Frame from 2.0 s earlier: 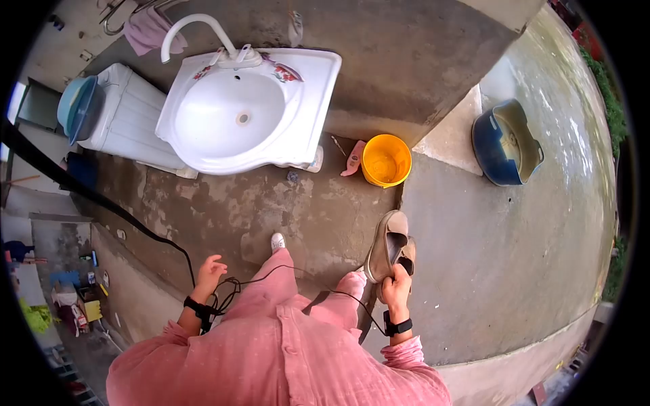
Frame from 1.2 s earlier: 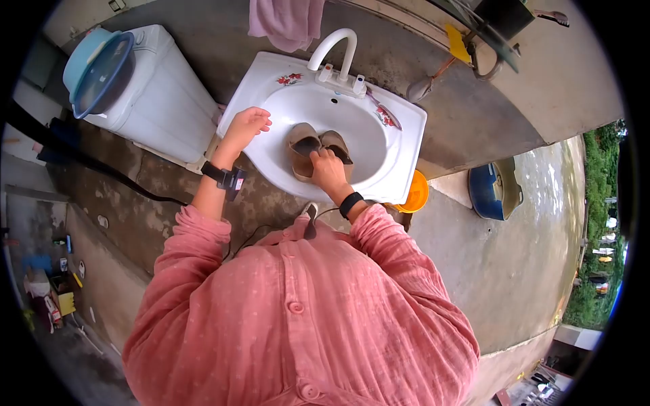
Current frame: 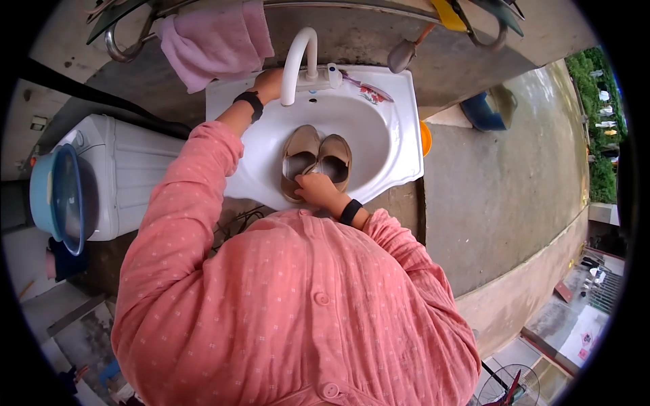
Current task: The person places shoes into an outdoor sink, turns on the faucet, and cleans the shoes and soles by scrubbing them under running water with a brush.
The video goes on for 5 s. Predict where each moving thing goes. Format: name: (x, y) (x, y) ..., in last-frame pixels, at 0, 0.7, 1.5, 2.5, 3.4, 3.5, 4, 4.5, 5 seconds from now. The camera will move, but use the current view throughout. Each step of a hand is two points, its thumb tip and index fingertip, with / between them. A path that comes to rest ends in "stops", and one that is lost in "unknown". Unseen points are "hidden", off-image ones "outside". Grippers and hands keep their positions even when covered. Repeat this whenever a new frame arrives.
tan slip-on shoe: (300, 160) (290, 159) (288, 148) (300, 136) (279, 151) stops
tan slip-on shoe: (334, 163) (323, 168) (313, 175) (308, 166) (309, 167) (312, 169) (307, 153) (308, 153) (317, 160)
left hand: (292, 84)/(288, 80) (293, 84)/(294, 81) (297, 176)/(289, 173) (285, 148)/(290, 149) (284, 154)/(280, 153) (293, 159)/(289, 161) (275, 166)/(275, 157) (200, 211)/(202, 205) (256, 173)/(257, 166)
right hand: (297, 192)/(302, 186) (283, 187)/(289, 181) (332, 81)/(336, 71) (344, 123)/(346, 104) (346, 171)/(345, 159) (342, 175)/(340, 164) (309, 174)/(303, 161) (290, 180)/(294, 142) (312, 163)/(305, 152)

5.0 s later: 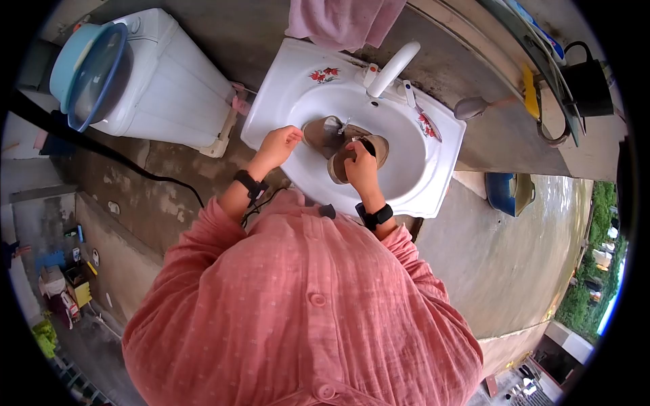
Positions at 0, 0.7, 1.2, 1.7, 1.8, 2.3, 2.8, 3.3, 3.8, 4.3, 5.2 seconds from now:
tan slip-on shoe: (360, 158) (371, 160) (358, 145) (364, 149) (368, 142) (364, 132) (339, 164) (341, 156) (336, 157) (330, 156) (341, 155)
left hand: (296, 141)/(300, 136) (332, 129)/(328, 124) (340, 123)/(345, 116) (356, 127)/(356, 123) (356, 119)/(350, 118) (358, 115)/(355, 117) (342, 146)/(341, 136) outside unknown
right hand: (353, 159)/(351, 146) (359, 155)/(356, 144) (362, 128)/(368, 109) (363, 128)/(361, 113) (384, 126)/(386, 113) (379, 149)/(380, 138) (331, 148)/(338, 129) (328, 145)/(333, 144) (328, 150)/(337, 146) (341, 152)/(355, 146) (301, 166)/(321, 144)

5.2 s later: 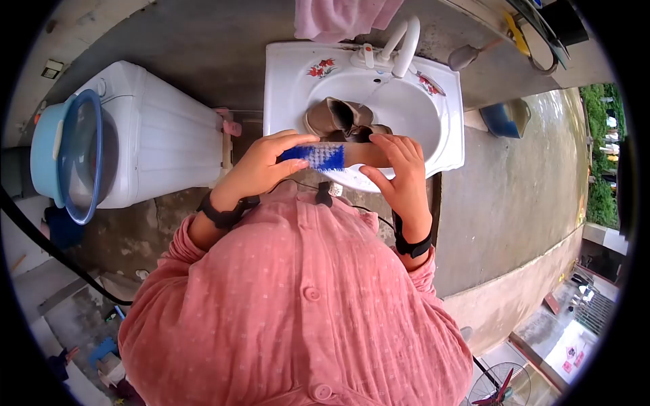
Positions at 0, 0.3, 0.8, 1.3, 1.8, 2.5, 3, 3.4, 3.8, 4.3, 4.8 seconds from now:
wooden scrub brush with blue and white bristles: (333, 155) (371, 169) (373, 161) (379, 154) (395, 147) (392, 145) (388, 154) (390, 162) (390, 159) (395, 148) (388, 157)
left hand: (305, 163)/(315, 141) (343, 152)/(349, 151) (325, 141)/(327, 139) (360, 154)/(360, 142) (360, 132)/(354, 139) (211, 175)/(203, 161) (364, 149)/(364, 122) (362, 135)/(358, 134) (357, 124)/(354, 128) (238, 142)/(236, 146) (257, 150)/(254, 150)
right hand: (369, 164)/(380, 136) (385, 189)/(392, 168) (388, 183)/(395, 164) (388, 172)/(398, 152) (401, 171)/(412, 153) (407, 173)/(418, 156) (403, 177)/(411, 158) (404, 184)/(407, 167) (405, 181)/(408, 163) (412, 178)/(421, 160) (408, 185)/(412, 168)

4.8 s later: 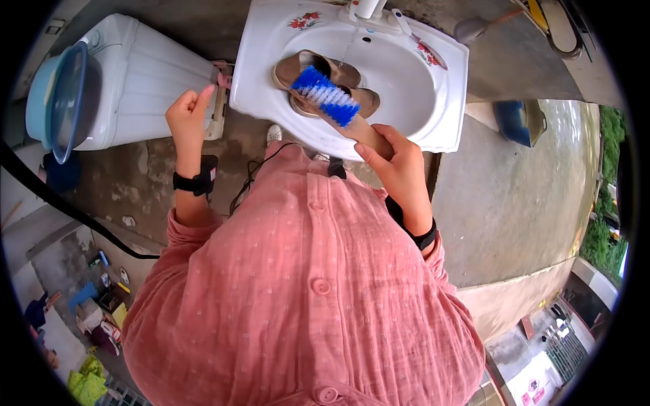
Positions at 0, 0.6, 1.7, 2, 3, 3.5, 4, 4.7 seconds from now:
wooden scrub brush with blue and white bristles: (339, 110) (343, 126) (346, 111) (359, 91) (437, 119) (474, 224) (452, 250) (457, 196)
left hand: (207, 94)/(205, 94) (324, 104)/(316, 103) (327, 123)/(329, 111) (289, 79)/(302, 82) (386, 84)/(414, 127) (368, 99)/(362, 104) (352, 72)/(350, 72) (318, 65)/(319, 61)
right hand: (361, 149)/(374, 130) (361, 154)/(378, 135) (374, 136)/(382, 128) (372, 131)/(389, 121) (405, 129)/(410, 126) (452, 220)/(451, 222) (439, 245)/(442, 243) (451, 200)/(447, 191)

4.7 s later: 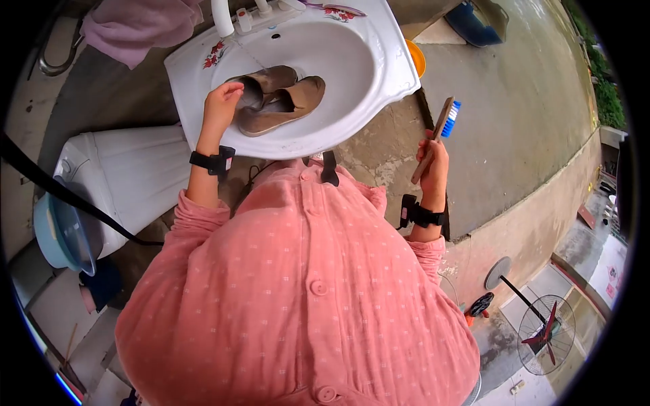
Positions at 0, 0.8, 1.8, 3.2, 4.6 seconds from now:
wooden scrub brush with blue and white bristles: (439, 133) (314, 15) (286, 0) (274, 73) (268, 75)
left hand: (239, 89)/(239, 85) (261, 67)/(266, 67) (247, 61)/(256, 58) (243, 68)/(263, 61) (238, 68)/(260, 62)
right hand: (434, 139)/(427, 132) (325, 34)/(332, 24) (293, 11)/(298, 0) (270, 86)/(272, 66) (265, 92)/(266, 69)

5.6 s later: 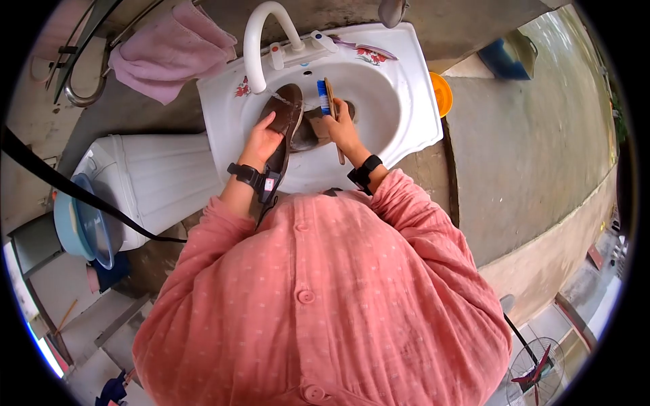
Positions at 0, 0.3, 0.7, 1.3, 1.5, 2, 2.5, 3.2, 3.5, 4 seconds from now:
tan slip-on shoe: (280, 125) (278, 135) (277, 137) (284, 137) (283, 134) (286, 125) (293, 128) (290, 122) (293, 125) (310, 95)
wooden scrub brush with blue and white bristles: (329, 109) (307, 123) (310, 119) (301, 124) (293, 129) (338, 94) (317, 119) (297, 118) (317, 106) (293, 104)
left hand: (270, 111)/(280, 106) (278, 124)/(283, 121) (275, 153)/(270, 150) (270, 135)/(275, 134) (268, 127)/(272, 126) (275, 108)/(282, 106) (278, 107)/(284, 108) (265, 108)/(274, 106) (268, 109)/(278, 108) (282, 92)/(297, 85)
right hand: (328, 114)/(336, 100) (300, 133)/(308, 109) (310, 123)/(313, 112) (305, 139)/(303, 120) (296, 145)/(296, 130) (346, 83)/(343, 102) (321, 140)/(324, 111) (299, 133)/(297, 115) (319, 118)/(319, 102) (303, 133)/(295, 104)

